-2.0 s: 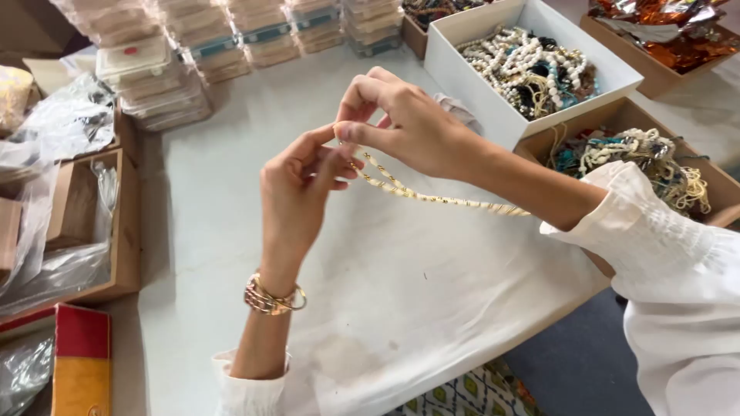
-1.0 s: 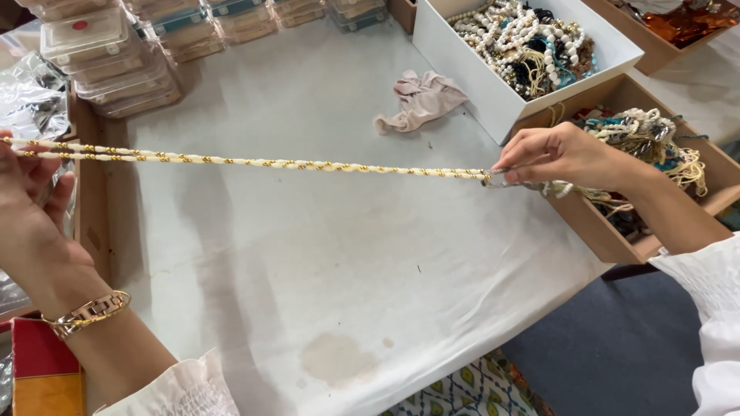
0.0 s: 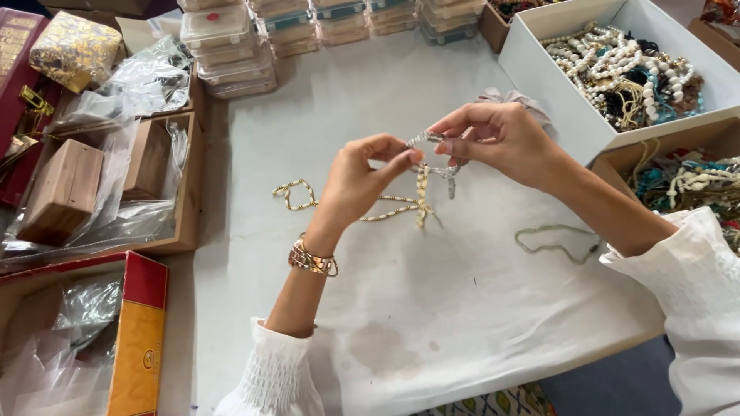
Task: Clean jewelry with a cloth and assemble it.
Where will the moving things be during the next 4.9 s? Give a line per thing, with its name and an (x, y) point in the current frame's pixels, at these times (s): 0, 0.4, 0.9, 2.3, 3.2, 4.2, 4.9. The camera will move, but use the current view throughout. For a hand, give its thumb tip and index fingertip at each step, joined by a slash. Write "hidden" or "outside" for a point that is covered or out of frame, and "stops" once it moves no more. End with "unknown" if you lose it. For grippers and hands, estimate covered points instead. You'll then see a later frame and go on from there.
white and gold beaded necklace: (376, 208) (368, 207) (353, 205) (368, 215) (368, 215) (353, 207) (353, 128)
silver bracelet: (434, 154) (413, 142) (377, 126) outside hidden hidden hidden
thin green necklace: (557, 243) (557, 243) (557, 243) (557, 243) (702, 215) hidden hidden
left hand: (417, 156)/(414, 158) (399, 133)/(396, 139) (364, 126)/(357, 133) (363, 115)/(362, 109) (349, 118)/(350, 111) (339, 215)/(332, 203) (237, 91)/(236, 93)
right hand: (446, 146)/(434, 131) (439, 139)/(425, 122) (393, 139)/(380, 117) (720, 171)/(711, 151) (714, 194)/(703, 180) (377, 173)/(372, 149) (384, 136)/(369, 141)

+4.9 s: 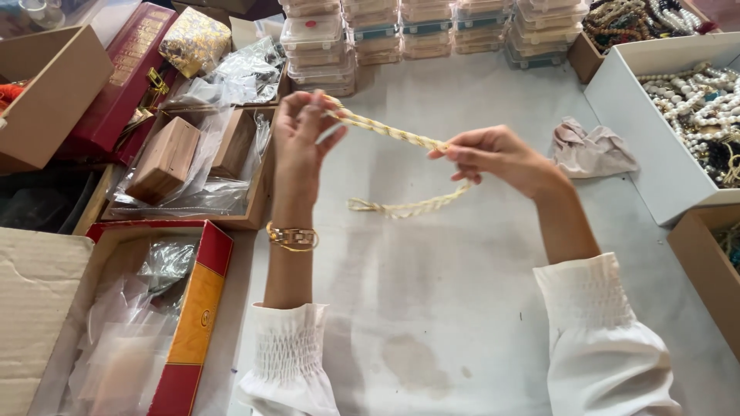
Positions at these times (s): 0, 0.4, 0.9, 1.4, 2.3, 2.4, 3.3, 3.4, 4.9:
white and gold beaded necklace: (422, 143) (409, 117) (412, 137) (416, 140) (432, 162) (430, 167) (402, 169) (397, 170) (282, 137)
left hand: (322, 97)/(320, 98) (263, 96)/(255, 96) (264, 116)/(255, 116) (265, 130)/(265, 124) (295, 146)/(289, 135) (298, 141)/(290, 126) (292, 124)/(279, 109) (305, 140)/(296, 126) (120, 110)/(113, 121)
right hand: (451, 154)/(435, 157) (549, 111)/(536, 103) (570, 130)/(566, 124) (577, 134)/(577, 128) (582, 114)/(585, 105) (570, 110)/(572, 99) (537, 126)/(545, 104) (532, 161)/(541, 130) (517, 134)/(538, 100)

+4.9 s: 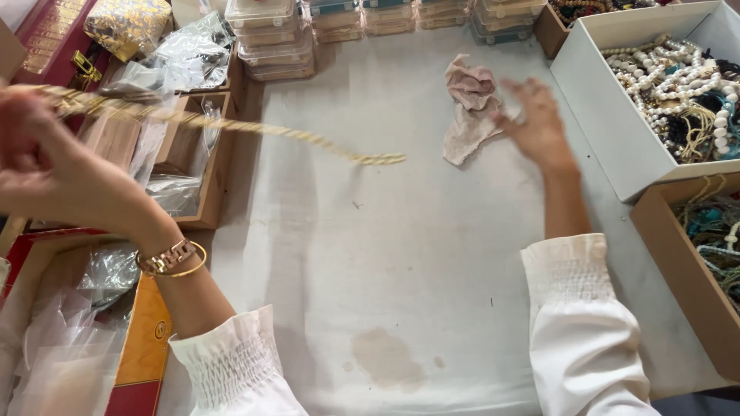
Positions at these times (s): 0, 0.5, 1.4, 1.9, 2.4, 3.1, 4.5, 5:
white and gold beaded necklace: (237, 126) (284, 190) stops
pale pink cloth: (472, 110) (518, 102) (409, 139) (414, 137) (412, 157) (404, 176) (366, 206) (362, 211)
left hand: (44, 97)/(35, 110) (431, 173)/(427, 151) (394, 118)/(395, 125) (323, 116)/(319, 96) (366, 120)/(370, 121) (407, 135)/(404, 128) (390, 144)/(364, 163) (384, 152)/(358, 171)
right hand: (491, 117)/(511, 82) (543, 81)/(544, 67) (419, 158)/(411, 124) (459, 105)/(469, 95) (447, 155)/(440, 121) (423, 135)/(408, 109) (381, 178)/(390, 180) (373, 193)/(381, 192)

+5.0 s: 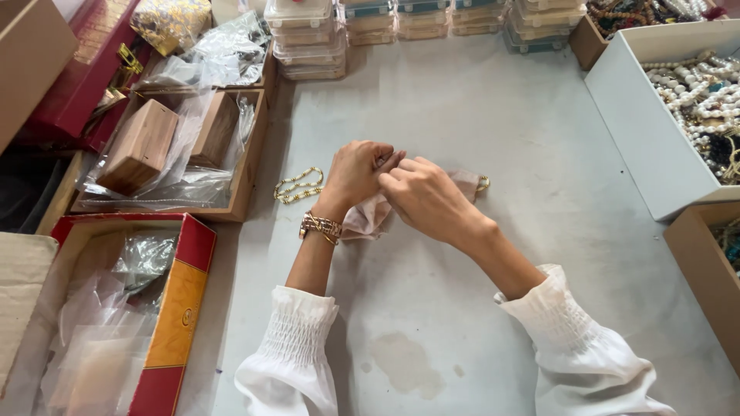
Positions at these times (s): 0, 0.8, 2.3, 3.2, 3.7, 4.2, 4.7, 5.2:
pale pink cloth: (379, 208) (388, 189) (393, 189) (392, 192) (389, 197) (406, 181) (392, 191) (397, 188)
left hand: (403, 150)/(376, 168) (404, 115)/(375, 147) (414, 127)/(394, 153) (409, 136)/(403, 137) (404, 138)/(395, 141) (409, 140)/(409, 139) (403, 136)/(397, 136) (402, 139)/(401, 140)
right hand: (392, 191)/(399, 190) (389, 179)/(392, 161) (401, 157)/(412, 157) (425, 163)/(425, 164) (415, 170)/(418, 173) (415, 142)/(424, 142) (412, 171)/(410, 158) (419, 159)/(422, 159)

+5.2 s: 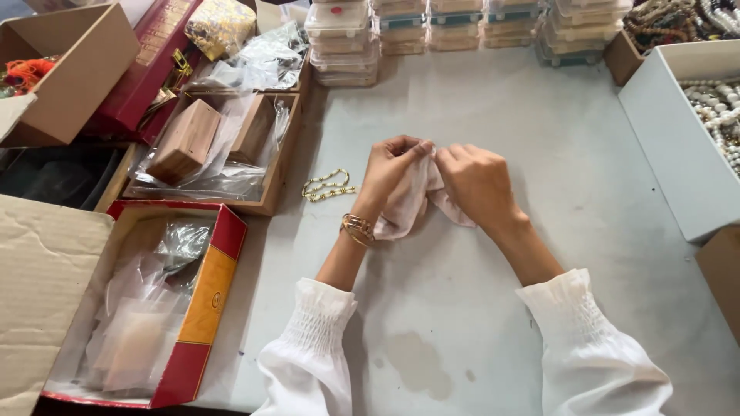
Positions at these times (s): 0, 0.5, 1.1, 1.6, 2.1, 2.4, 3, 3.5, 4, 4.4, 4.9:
pale pink cloth: (421, 191) (432, 189) (437, 198) (434, 174) (411, 193) (432, 247) (473, 173) (463, 166) (463, 229) (419, 194) (437, 223)
left hand: (427, 143)/(427, 144) (443, 139)/(448, 140) (431, 133)/(433, 132) (408, 91)/(410, 105) (379, 120)/(382, 126) (357, 120)/(360, 127) (423, 122)/(397, 107) (445, 135)/(440, 139) (413, 133)/(408, 141) (410, 135)/(406, 144) (378, 128)/(378, 131)
right hand: (443, 162)/(446, 163) (445, 148)/(455, 152) (441, 173)/(446, 168) (439, 158)/(465, 151) (426, 208)/(432, 209) (470, 244)/(484, 246) (525, 150)/(537, 112) (477, 149)/(477, 144) (428, 178)/(435, 183) (433, 189)/(437, 193) (394, 215)/(404, 218)

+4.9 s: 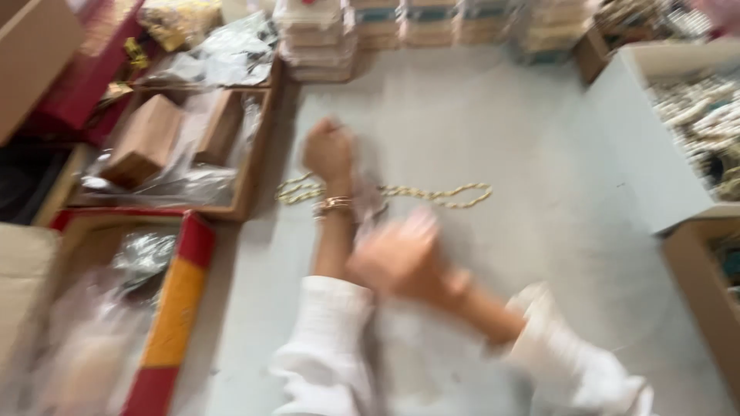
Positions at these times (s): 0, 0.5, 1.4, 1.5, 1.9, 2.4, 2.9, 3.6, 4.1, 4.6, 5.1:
pale pink cloth: (416, 225) (516, 153) (546, 122) (521, 120) (486, 173) (501, 148) (446, 132) (451, 155) (452, 154) (459, 137) (446, 153)
pale pink cloth piece: hidden (365, 176) (353, 147) (388, 129) (404, 178) (359, 151) (151, 180) stops
left hand: (350, 127)/(350, 130) (344, 121)/(340, 129) (366, 103)/(344, 114) (386, 97)/(371, 104) (404, 154)/(381, 128) (332, 127)/(335, 122) (357, 92)/(348, 74) (441, 124)/(433, 122) (445, 123)/(433, 93) (407, 92)/(404, 90) (440, 103)/(439, 95)
right hand: (372, 221)/(383, 223) (548, 82)/(536, 92) (566, 86)/(561, 89) (563, 83)/(552, 83) (495, 155)/(499, 140) (510, 146)/(502, 130) (473, 132)/(467, 125) (460, 129)/(454, 125) (462, 127)/(464, 119) (513, 93)/(514, 94) (446, 139)/(453, 106)

